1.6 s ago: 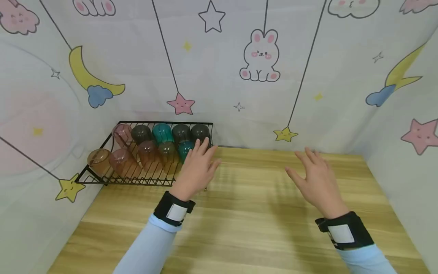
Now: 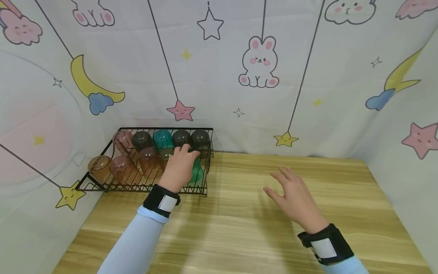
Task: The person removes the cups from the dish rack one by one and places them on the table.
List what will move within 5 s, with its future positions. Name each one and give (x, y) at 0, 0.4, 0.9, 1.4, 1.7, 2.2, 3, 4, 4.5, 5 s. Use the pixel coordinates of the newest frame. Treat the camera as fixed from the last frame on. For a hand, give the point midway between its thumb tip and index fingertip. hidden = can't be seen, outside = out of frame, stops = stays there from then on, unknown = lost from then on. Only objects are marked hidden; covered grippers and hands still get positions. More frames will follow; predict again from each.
green translucent cup: (194, 170) (194, 172) (189, 172) (195, 153) (215, 158) (238, 175) (240, 178) (251, 178) (260, 180) (305, 167)
left hand: (191, 160) (190, 161) (184, 157) (187, 146) (203, 153) (228, 170) (238, 177) (249, 181) (241, 181) (228, 170)
right hand: (263, 180) (264, 181) (265, 180) (276, 168) (279, 167) (268, 172) (252, 172) (251, 171) (259, 170) (305, 159)

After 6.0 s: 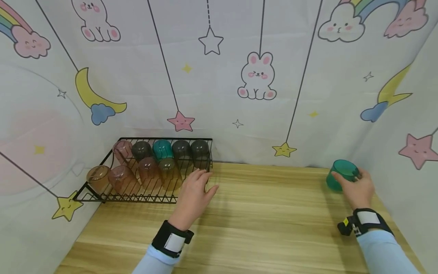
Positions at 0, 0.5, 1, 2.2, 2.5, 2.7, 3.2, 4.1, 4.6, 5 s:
left hand: (212, 179) (210, 181) (203, 177) (180, 168) (179, 173) (179, 171) (177, 169) (175, 171) (174, 171) (173, 161)
right hand: (341, 169) (342, 169) (345, 168) (274, 186) (265, 193) (263, 196) (260, 198) (254, 199) (255, 192) (260, 189)

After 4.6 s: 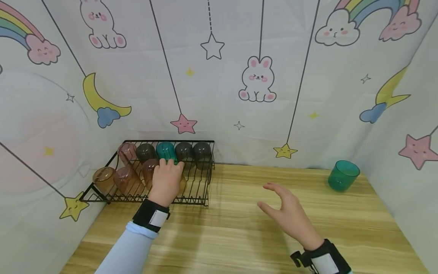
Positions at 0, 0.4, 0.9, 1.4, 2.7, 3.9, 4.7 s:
amber translucent cup: (177, 178) (176, 165) (208, 160) (224, 160) (248, 169) (253, 178) (281, 174)
left hand: (177, 172) (176, 162) (199, 164) (217, 166) (243, 176) (248, 185) (226, 175)
right hand: (256, 192) (261, 189) (264, 188) (266, 185) (252, 163) (251, 170) (279, 165)

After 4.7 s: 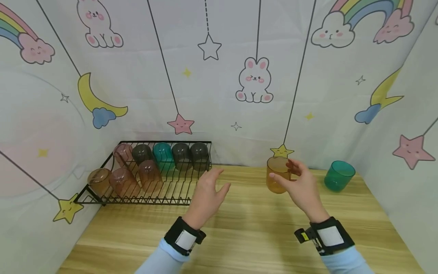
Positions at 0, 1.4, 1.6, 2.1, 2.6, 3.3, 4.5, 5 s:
amber translucent cup: (278, 174) (311, 173) stops
left hand: (224, 175) (215, 177) (215, 177) (209, 176) (179, 161) (161, 167) (156, 169) (157, 169)
right hand: (276, 166) (309, 166) (310, 167) (312, 168) (312, 166) (257, 188) (250, 201) (255, 191)

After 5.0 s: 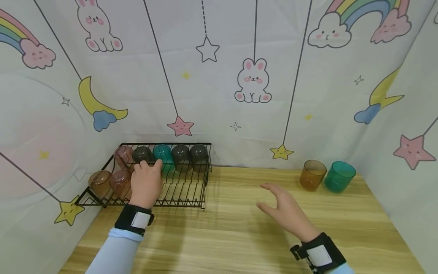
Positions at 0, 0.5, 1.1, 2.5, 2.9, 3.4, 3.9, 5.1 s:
pink translucent cup: (152, 174) (164, 165) (198, 165) (234, 172) (236, 169) (240, 171) (243, 174) (271, 172)
left hand: (157, 170) (170, 162) (193, 165) (229, 177) (232, 175) (236, 177) (240, 180) (235, 183)
right hand: (254, 192) (256, 188) (257, 188) (254, 182) (253, 169) (244, 167) (242, 169) (269, 167)

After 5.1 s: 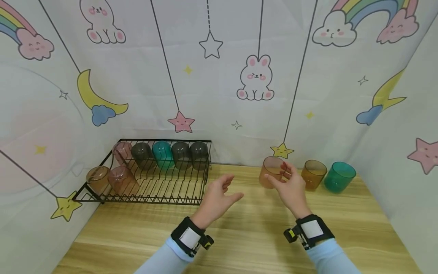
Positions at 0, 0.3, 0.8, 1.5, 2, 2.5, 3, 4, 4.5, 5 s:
pink translucent cup: (272, 172) (281, 172) (284, 171) stops
pink translucent cup: (123, 180) (123, 180) (123, 180) (123, 180) (123, 180) (123, 180) (124, 180) (124, 180) (133, 174) (166, 159)
left hand: (235, 183) (234, 185) (236, 189) (236, 190) (209, 178) (153, 160) (133, 168) (133, 176) (143, 168) (165, 161)
right hand: (270, 167) (279, 167) (282, 166) (283, 167) (284, 168) (288, 170) (265, 179) (251, 192) (253, 191) (254, 190)

